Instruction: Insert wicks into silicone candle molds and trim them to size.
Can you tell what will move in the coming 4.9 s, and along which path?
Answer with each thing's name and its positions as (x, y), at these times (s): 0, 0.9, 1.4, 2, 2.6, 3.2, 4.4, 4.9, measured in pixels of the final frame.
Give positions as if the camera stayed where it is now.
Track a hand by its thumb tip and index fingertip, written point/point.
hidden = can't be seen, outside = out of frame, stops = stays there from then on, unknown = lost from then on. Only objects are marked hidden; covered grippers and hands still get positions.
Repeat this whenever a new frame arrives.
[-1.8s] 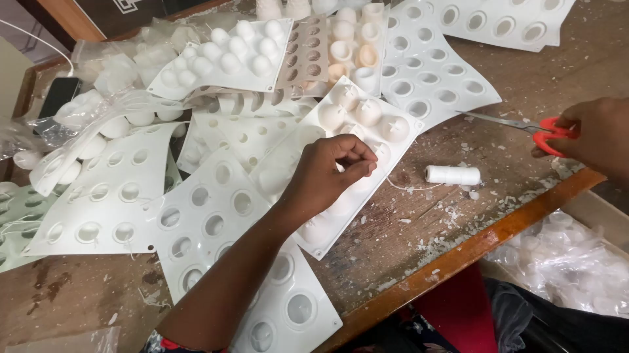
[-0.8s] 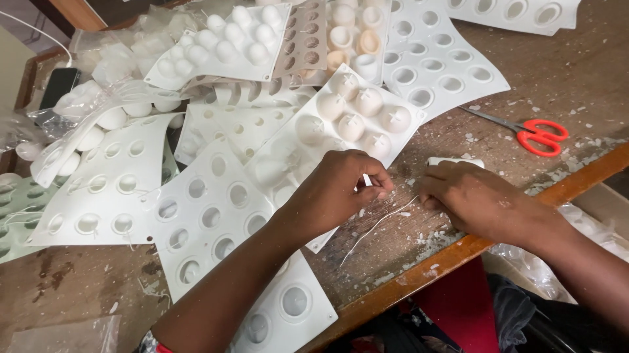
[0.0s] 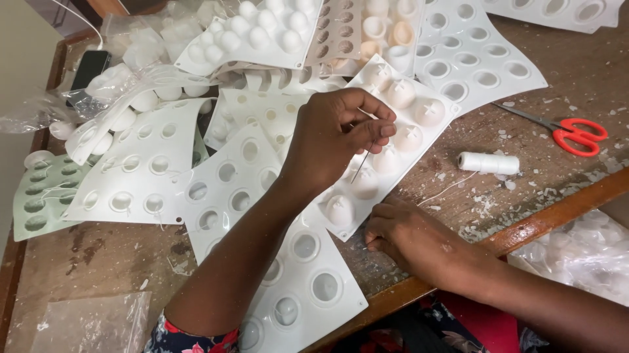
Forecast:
thin metal needle: (361, 165) (399, 168) (397, 170) (394, 170) (410, 148) (411, 146) (406, 143) (406, 160)
left hand: (390, 123)/(388, 121) (410, 146)/(408, 141) (409, 146)/(407, 143) (410, 145)/(386, 125) (411, 145)/(390, 125) (413, 147)/(392, 128) (408, 132)/(406, 138) (418, 137)/(419, 131)
right hand: (372, 247)/(371, 243) (424, 138)/(423, 135) (420, 139)/(420, 134) (419, 139)/(415, 137) (425, 135)/(416, 138) (428, 133)/(416, 136) (421, 145)/(421, 136) (435, 137)/(436, 132)

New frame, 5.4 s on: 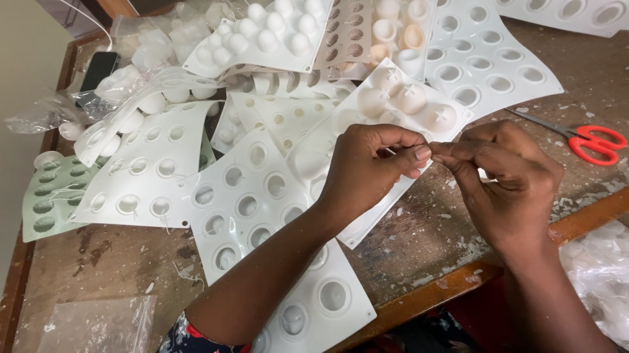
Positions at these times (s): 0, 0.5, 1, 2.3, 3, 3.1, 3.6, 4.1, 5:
thin metal needle: (423, 155) (425, 158) (425, 158) (440, 157) (427, 171) (428, 189) (477, 155) (451, 115) (434, 124)
left hand: (427, 153)/(427, 149) (427, 154)/(430, 152) (429, 161)/(431, 155) (427, 162)/(442, 141) (412, 148)/(408, 137) (404, 148)/(406, 141) (422, 151)/(420, 144) (415, 152)/(413, 138) (414, 152)/(413, 139)
right hand: (444, 152)/(447, 151) (447, 150)/(445, 142) (442, 155)/(441, 147) (444, 154)/(444, 153) (433, 173)/(428, 166) (444, 168)/(457, 139) (492, 132)/(483, 128) (447, 108)/(451, 102) (441, 113)/(442, 108)

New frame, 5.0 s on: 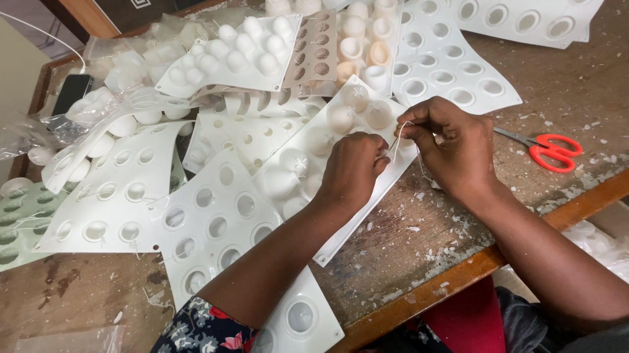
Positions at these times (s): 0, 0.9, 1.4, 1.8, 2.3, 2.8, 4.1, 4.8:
spool of white wick thread: (436, 183) (436, 183) (436, 183) (461, 193) (458, 192) (464, 189) stops
white silicone mold with strawberry-shaped cavities: (339, 167) (340, 168) (346, 173) (352, 174) stops
thin metal needle: (401, 135) (388, 148) hidden hidden hidden hidden (422, 160) (410, 156)
left hand: (385, 162)/(384, 150) (378, 163)/(374, 161) (378, 145)/(373, 136) (375, 145)/(373, 139) (387, 147)/(384, 140) (401, 167)/(397, 149) (424, 166)/(423, 168) (408, 161)/(410, 155)
right hand: (406, 125)/(407, 120) (402, 150)/(394, 140) (425, 156)/(421, 153) (418, 155)/(405, 151) (407, 164)/(399, 158) (395, 230)/(392, 225) (440, 172)/(438, 159) (421, 154)/(419, 155)

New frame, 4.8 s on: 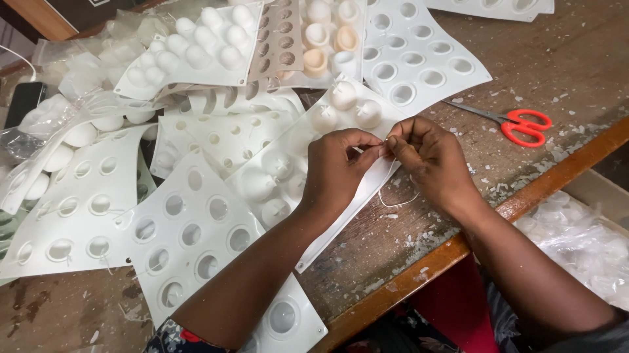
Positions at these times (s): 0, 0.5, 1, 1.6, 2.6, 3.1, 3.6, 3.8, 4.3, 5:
left hand: (379, 151)/(381, 144) (382, 151)/(381, 145) (382, 151)/(383, 145) (381, 150)/(382, 143) (384, 152)/(383, 147) (386, 152)/(387, 138) (383, 146)/(376, 139) (375, 150)/(368, 130) (379, 151)/(377, 143) (380, 151)/(377, 145)

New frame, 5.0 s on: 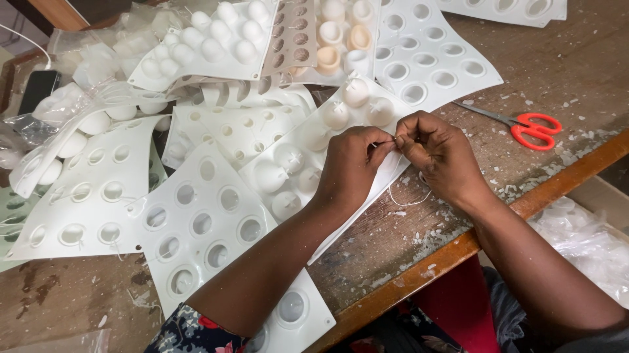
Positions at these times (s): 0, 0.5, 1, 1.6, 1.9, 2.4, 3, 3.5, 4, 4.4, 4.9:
spool of white wick thread: (435, 172) (435, 172) (435, 172) (435, 172) (435, 172) (435, 172) (435, 172) (435, 172) (419, 182) (421, 199) (421, 199)
white silicone mold with strawberry-shaped cavities: (333, 165) (333, 165) (333, 165) (333, 165) (333, 165) (333, 165) (333, 165) (340, 169) (344, 171) (358, 171) (359, 171)
left hand: (393, 146)/(390, 140) (393, 147)/(390, 141) (391, 147)/(389, 143) (388, 146)/(387, 143) (389, 150)/(384, 147) (373, 131)/(368, 128) (390, 143)/(380, 117) (368, 135)/(378, 127) (367, 132)/(372, 134) (369, 131)/(377, 128) (373, 136)/(379, 133)
right hand: (401, 142)/(397, 140) (399, 143)/(395, 141) (397, 145)/(396, 141) (395, 147)/(395, 144) (394, 151)/(394, 141) (413, 130)/(402, 124) (461, 150)/(444, 152) (447, 139)/(439, 141) (405, 162)/(395, 148) (407, 145)/(397, 134) (417, 149)/(402, 137)

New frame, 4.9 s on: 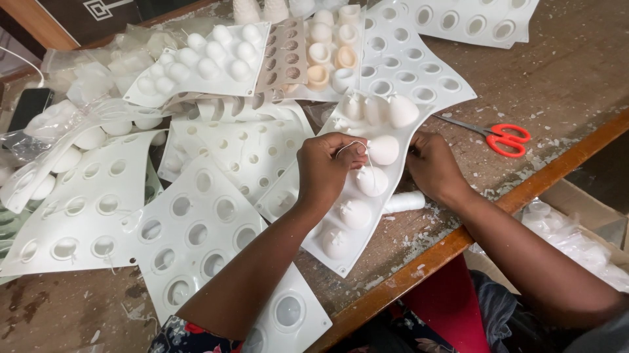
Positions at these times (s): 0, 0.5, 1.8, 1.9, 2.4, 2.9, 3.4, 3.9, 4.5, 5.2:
red-handled scissors: (488, 133) (488, 133) (488, 133) (488, 133) (485, 137) (498, 138) (512, 190) (461, 188) (455, 186) (500, 153)
thin metal needle: hidden hidden (489, 153) (480, 164) (458, 190) (458, 190) (458, 190) hidden hidden hidden
left hand: (360, 145)/(365, 143) (372, 162)/(372, 145) (370, 166)/(381, 150) (388, 162)/(384, 158) (408, 180)/(401, 181) (410, 236)/(411, 221) (398, 248)/(399, 234) (398, 250)/(400, 234) (396, 248)/(401, 233) (417, 232)/(413, 222)
right hand: (401, 157)/(387, 146) (415, 156)/(391, 134) (533, 150)/(523, 150) (510, 161)/(510, 162) (498, 144)/(510, 149) (514, 157)/(524, 152) (547, 201)/(539, 225) (464, 179)/(461, 209) (462, 185)/(476, 213) (479, 137)/(480, 128)

